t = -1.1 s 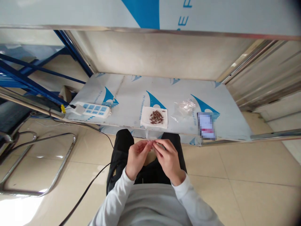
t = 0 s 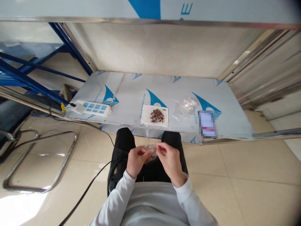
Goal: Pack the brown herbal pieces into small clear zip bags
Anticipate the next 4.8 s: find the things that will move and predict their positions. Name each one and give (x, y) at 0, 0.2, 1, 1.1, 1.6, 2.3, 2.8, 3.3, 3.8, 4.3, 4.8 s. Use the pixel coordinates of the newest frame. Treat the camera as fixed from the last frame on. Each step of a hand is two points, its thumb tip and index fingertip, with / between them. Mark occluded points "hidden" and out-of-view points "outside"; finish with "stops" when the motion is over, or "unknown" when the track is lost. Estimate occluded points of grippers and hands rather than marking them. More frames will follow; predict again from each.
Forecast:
small clear zip bag: (151, 151) (151, 151) (158, 112) (157, 109) (157, 109) (155, 109) (157, 122) (157, 128) (156, 118) (157, 110) (156, 110)
left hand: (153, 149)/(149, 156) (153, 151)/(150, 153) (154, 115)/(155, 108) (154, 111)/(156, 107) (160, 112)/(159, 111) (155, 110)/(155, 107) (159, 127)/(153, 113) (154, 126)/(154, 122) (152, 122)/(152, 123) (154, 106)/(155, 108) (153, 107)/(153, 108)
right hand: (156, 148)/(154, 149) (157, 149)/(151, 149) (166, 125)/(167, 117) (166, 131)/(167, 123) (169, 141)/(166, 135) (166, 142)/(162, 139) (162, 132)/(161, 127) (162, 129)/(159, 128) (161, 115)/(161, 112) (162, 108)/(160, 99) (160, 106)/(158, 107)

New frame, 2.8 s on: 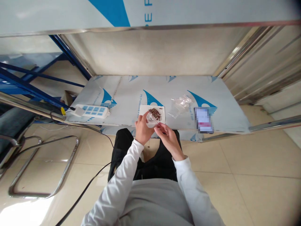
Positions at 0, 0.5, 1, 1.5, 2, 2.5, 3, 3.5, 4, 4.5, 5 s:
small clear zip bag: (151, 120) (151, 125) (151, 117) (152, 109) (152, 109) (152, 109) (153, 108) (153, 108) (153, 111) stops
left hand: (155, 125)/(149, 112) (148, 124)/(149, 120) (147, 120)/(148, 122) (150, 105)/(150, 107) (148, 106)/(149, 107) (150, 104)/(151, 106) (149, 107)/(148, 106) (150, 106)/(150, 107) (150, 108)/(150, 107) (151, 109)/(151, 108) (150, 111)/(150, 112)
right hand: (156, 129)/(157, 124) (156, 126)/(153, 126) (155, 113)/(156, 111) (157, 106)/(155, 99) (155, 105)/(154, 106) (156, 106)/(155, 107) (157, 104)/(157, 106) (156, 105)/(156, 106) (156, 108)/(155, 108) (155, 109)/(154, 109) (153, 110)/(153, 110)

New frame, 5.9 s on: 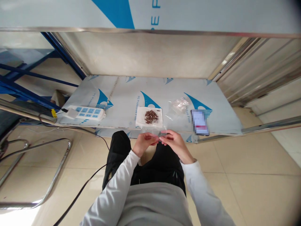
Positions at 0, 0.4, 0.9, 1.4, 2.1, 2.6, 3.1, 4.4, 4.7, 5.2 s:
small clear zip bag: (158, 135) (171, 121) (170, 114) hidden hidden hidden hidden hidden hidden hidden
stack of clear zip bags: (178, 107) (178, 107) (178, 105) (177, 105) (177, 105) (177, 105) (152, 111) (115, 109) stops
left hand: (160, 137)/(157, 138) (158, 139)/(157, 140) (145, 144)/(144, 145) (139, 148)/(139, 147) (131, 130)/(132, 127) (131, 130)/(131, 127) (148, 111)/(144, 108) (121, 108)/(115, 103) (131, 129)/(131, 122) (124, 121)/(121, 117)
right hand: (160, 138)/(161, 134) (176, 121)/(175, 120) (173, 109)/(177, 102) (175, 107)/(178, 99) unknown

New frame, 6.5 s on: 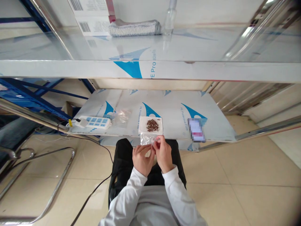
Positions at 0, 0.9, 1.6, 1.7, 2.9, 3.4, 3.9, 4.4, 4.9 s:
small clear zip bag: (148, 139) (147, 141) (152, 134) (151, 134) (148, 131) (151, 131) (151, 131) (149, 132) (148, 133)
pinch of brown herbal pieces: hidden hidden hidden hidden (158, 120) (163, 119) (151, 127) (149, 128) (146, 131)
left hand: (152, 148)/(153, 148) (151, 143)/(149, 134) (155, 136)/(155, 127) (154, 136)/(154, 127) (151, 132)/(150, 125) (153, 132)/(152, 123) (156, 133)/(154, 124) (156, 133)/(152, 125) (155, 133)/(151, 126)
right hand: (156, 143)/(154, 141) (157, 131)/(158, 130) (153, 133)/(150, 133) (153, 132)/(150, 131) (159, 119)/(159, 119) (165, 121)/(164, 120) (153, 130)/(152, 128) (151, 131)/(150, 129) (148, 134)/(147, 131)

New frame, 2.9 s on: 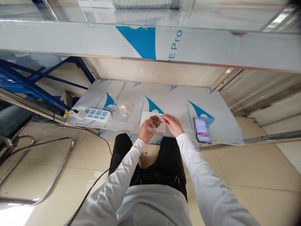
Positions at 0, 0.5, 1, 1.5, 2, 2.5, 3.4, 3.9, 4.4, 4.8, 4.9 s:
pinch of brown herbal pieces: (162, 117) (169, 116) (156, 125) (153, 126) (150, 128) (150, 126) (149, 129) (149, 129) (150, 130) hidden hidden
left hand: (154, 129)/(153, 121) (157, 129)/(156, 120) (160, 131)/(158, 121) stops
right hand: (164, 116)/(163, 116) (172, 118)/(170, 118) (158, 129)/(157, 125) (155, 129)/(154, 126) (152, 132)/(151, 129) (153, 127)/(151, 125) (150, 131)/(149, 128) (150, 131)/(150, 128) (152, 129)/(149, 130) (152, 128)/(150, 124) (151, 130)/(149, 127)

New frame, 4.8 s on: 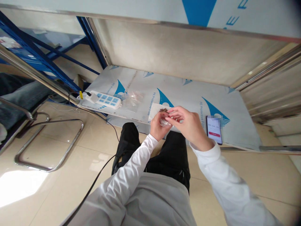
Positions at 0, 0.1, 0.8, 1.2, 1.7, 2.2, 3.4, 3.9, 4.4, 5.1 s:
small clear zip bag: (164, 122) (164, 122) (170, 129) (170, 130) (173, 139) (170, 139) (169, 138) (170, 138) (170, 140) (175, 141)
left hand: (172, 122)/(167, 115) (172, 122)/(168, 116) (164, 127)/(165, 127) (169, 122)/(167, 122) (174, 123)/(170, 127) (173, 127)/(169, 129) (172, 134)/(172, 134) (166, 133)/(166, 136) (167, 137)/(165, 135) (172, 135)/(171, 138)
right hand: (167, 118)/(165, 113) (166, 120)/(164, 117) (179, 129)/(177, 126) (178, 126)/(176, 124) (175, 126)/(173, 129) (174, 127)/(168, 129) (171, 134)/(170, 135) (178, 136)/(173, 135) (173, 139)/(171, 137) (187, 138)/(182, 138)

